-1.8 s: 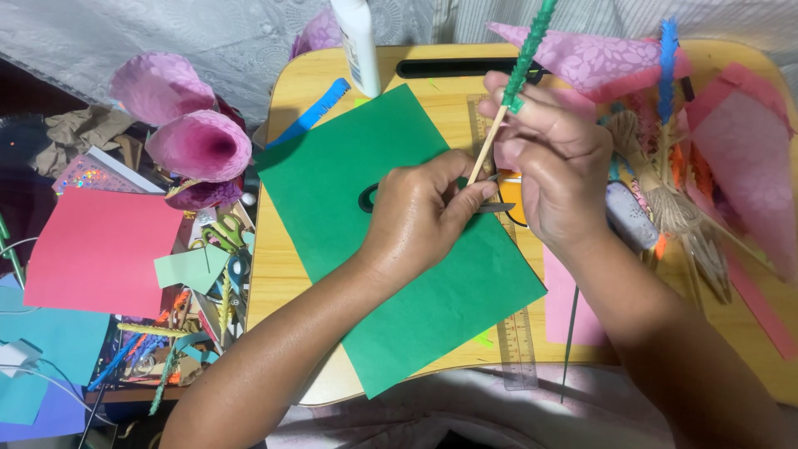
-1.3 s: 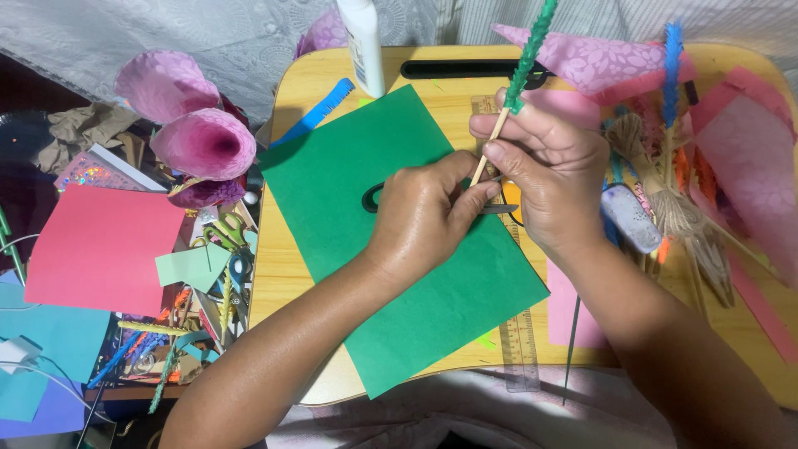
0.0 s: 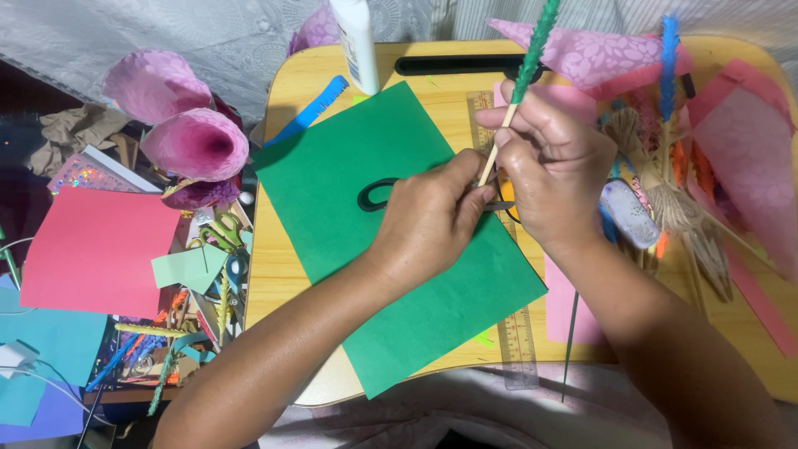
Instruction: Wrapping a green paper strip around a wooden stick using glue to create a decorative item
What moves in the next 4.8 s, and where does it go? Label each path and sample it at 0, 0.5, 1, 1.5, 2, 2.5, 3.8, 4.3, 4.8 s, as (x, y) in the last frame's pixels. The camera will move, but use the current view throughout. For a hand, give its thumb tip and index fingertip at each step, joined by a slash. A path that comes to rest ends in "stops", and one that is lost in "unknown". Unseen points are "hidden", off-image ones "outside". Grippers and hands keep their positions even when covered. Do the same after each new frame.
green paper strip: (535, 50) (522, 49) (518, 49) (540, 55) (544, 54) (550, 53) (527, 54) stops
left hand: (488, 193)/(483, 183) (493, 189)/(475, 183) (501, 204)/(506, 201) (503, 213)/(521, 206) (493, 203)/(516, 189) (488, 190)/(498, 178) (485, 192)/(498, 175) (488, 193)/(505, 173) (471, 199)/(493, 133)
right hand: (510, 126)/(489, 110) (498, 135)/(504, 85) (532, 107)/(518, 90) (526, 116)/(538, 105) (525, 114)/(510, 105) (520, 119)/(521, 118) (532, 106)/(503, 105) (527, 116)/(515, 95) (520, 114)/(513, 98)

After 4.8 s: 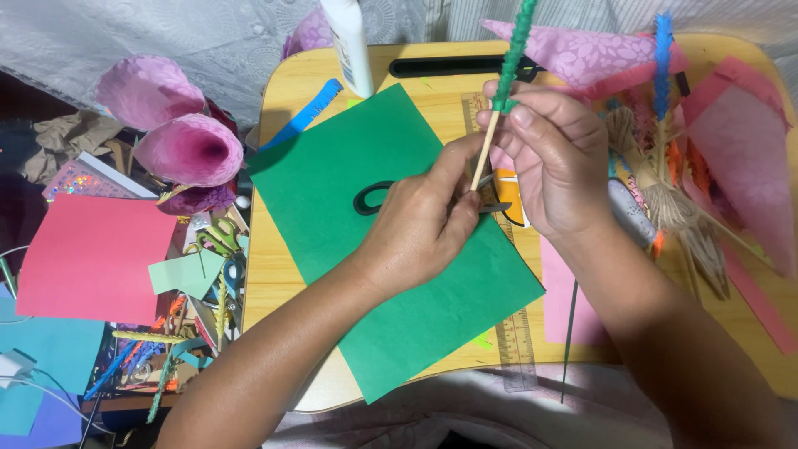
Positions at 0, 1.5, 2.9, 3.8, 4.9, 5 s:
wooden stick: (494, 120) (490, 136) (493, 141) (487, 155) (497, 147) (497, 149)
green paper strip: (515, 55) (504, 56) (508, 64) (494, 75) (503, 71) (501, 73)
white Elmer's glue bottle: (350, 45) (350, 45) (350, 45) (350, 45) (361, 32) (362, 42)
left hand: (466, 201)/(487, 135) (485, 214)/(480, 104) (481, 217)/(483, 114) (396, 63)/(295, 15) (381, 74)/outside (375, 81)/(336, 20)
right hand: (514, 116)/(506, 100) (500, 116)/(508, 114) (503, 111)/(517, 113) (490, 120)/(523, 84) (501, 113)/(533, 77) (499, 114)/(531, 78)

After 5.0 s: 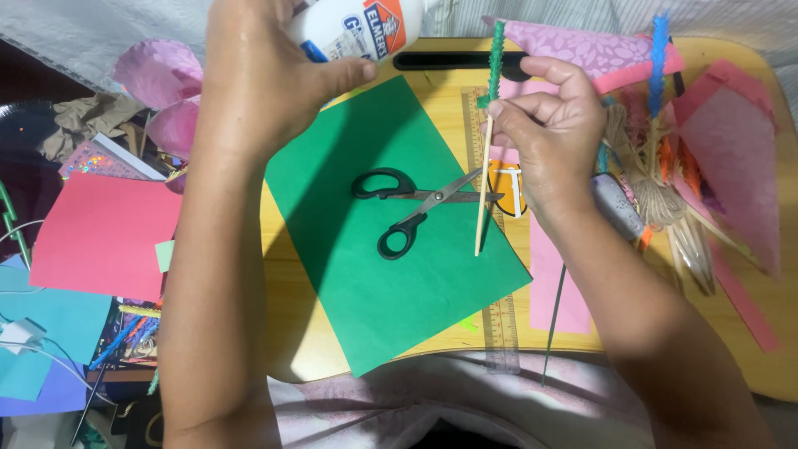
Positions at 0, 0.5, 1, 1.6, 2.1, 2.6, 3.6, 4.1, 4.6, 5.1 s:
wooden stick: (489, 138) (483, 147) (472, 173) (470, 179) (470, 180) (469, 179) (468, 179) (467, 173) stops
green paper strip: (495, 65) (486, 75) (460, 102) (458, 102) (459, 100) (458, 99) (460, 101) (462, 97) (466, 95) (470, 94)
white Elmer's glue bottle: (359, 27) (343, 48) (358, 55) (376, 53) (384, 55) (384, 56) (388, 60) (369, 50) (366, 23) (364, 7)
left hand: (372, 66)/(336, 6) (338, 41)/(306, 16) (366, 45)/(341, 35) (385, 49)/(344, 38) (394, 54)/(354, 37) (395, 53)/(355, 43) (403, 57)/(359, 51) (366, 37)/(328, 37) unknown
right hand: (492, 105)/(523, 70) (482, 111)/(508, 80) (466, 132)/(481, 101) (463, 136)/(477, 106) (464, 133)/(477, 104) (464, 132)/(476, 105) (465, 130)/(476, 104) (465, 128)/(479, 101) stops

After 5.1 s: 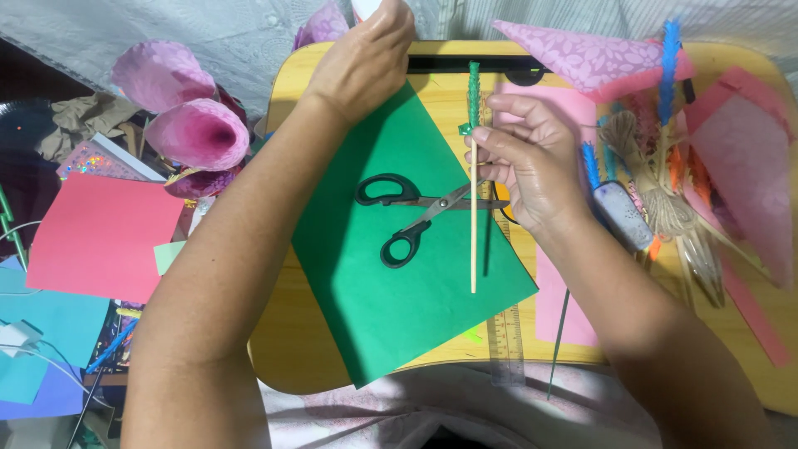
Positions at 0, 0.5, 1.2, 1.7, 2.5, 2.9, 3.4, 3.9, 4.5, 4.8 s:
wooden stick: (474, 176) (474, 165) (485, 141) (485, 145) (488, 139) (487, 136) (477, 129) (474, 128) (457, 124) (453, 117)
green paper strip: (474, 99) (482, 89) (502, 63) (510, 70) (516, 69) (519, 63) (507, 62) (500, 61) (502, 63) (490, 58)
white Elmer's glue bottle: (367, 9) (365, 28) stops
left hand: (397, 60)/(399, 28) (418, 89)/(412, 91) (478, 178)/(481, 191) (474, 183)/(475, 195) (474, 184)/(468, 194) (472, 183)/(462, 191) (459, 175)/(447, 183) (457, 173)/(464, 165) (437, 154)/(459, 137) (444, 152)/(453, 92)
right hand: (474, 133)/(487, 105) (481, 124)/(496, 98) (506, 110)/(510, 91) (499, 118)/(516, 89) (501, 121)/(523, 82) (502, 121)/(520, 75) (491, 129)/(520, 61) (489, 121)/(520, 60) (495, 121)/(524, 60) (492, 125)/(518, 64)

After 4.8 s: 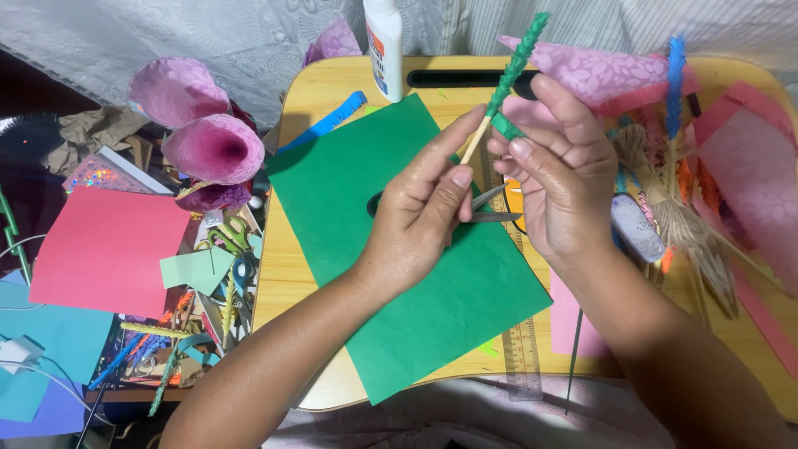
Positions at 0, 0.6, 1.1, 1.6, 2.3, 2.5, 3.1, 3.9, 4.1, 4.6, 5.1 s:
wooden stick: (478, 136) (473, 141) (487, 159) (481, 153) (472, 149) (469, 146) (461, 147) (458, 141) (455, 141) (454, 140) (447, 139)
green paper strip: (510, 77) (501, 87) (528, 104) (516, 98) (499, 96) (491, 98) (485, 110) stops
left hand: (469, 171)/(476, 111) (464, 166)/(476, 118) (477, 179)/(496, 131) (476, 177)/(486, 160) (470, 171)/(476, 159) (463, 162)/(484, 155) (460, 162)/(472, 162) (455, 158)/(470, 155) (449, 151)/(476, 150) (446, 153)/(459, 150) (444, 150)/(452, 94)
right hand: (512, 143)/(538, 83) (514, 146)/(521, 98) (508, 149)/(504, 130) (508, 152)/(510, 138) (517, 156)/(521, 149) (522, 156)/(524, 150) (530, 159)/(528, 156) (535, 177)/(532, 171) (538, 179)/(534, 172) (542, 190)/(535, 183) (544, 177)/(529, 176)

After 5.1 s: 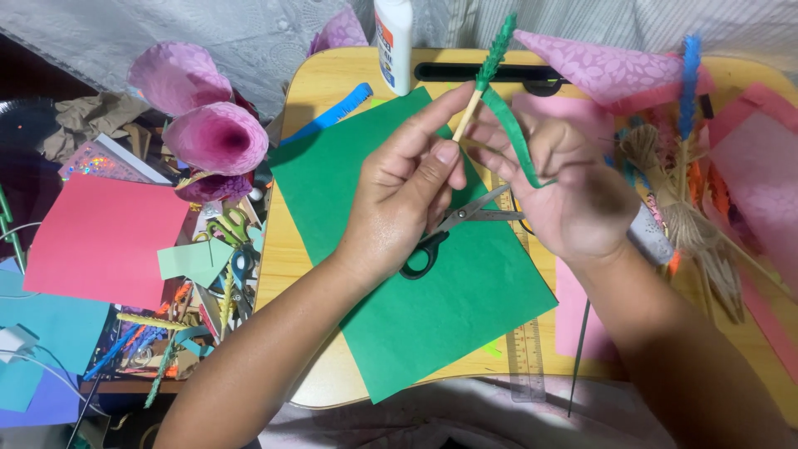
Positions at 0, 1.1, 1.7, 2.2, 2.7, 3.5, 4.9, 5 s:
wooden stick: (459, 135) (491, 160) (478, 152) (465, 152) (452, 149) (477, 183) (466, 194) (468, 197)
green paper strip: (500, 107) (525, 121) (512, 127) (508, 126) (509, 128) (518, 117) (521, 144) (520, 150)
left hand: (456, 146)/(465, 89) (480, 171)/(502, 124) (471, 161)/(486, 161) (463, 151)/(481, 156) (457, 148)/(470, 124) (486, 177)/(500, 120) (484, 172)/(495, 109) (485, 178)/(498, 119)
right hand: (558, 176)/(541, 175) (517, 139)/(508, 127) (517, 144)/(521, 132) (517, 148)/(519, 141) (519, 150)/(522, 144) (515, 143)/(512, 132) (534, 166)/(515, 162) (558, 149)/(516, 134)

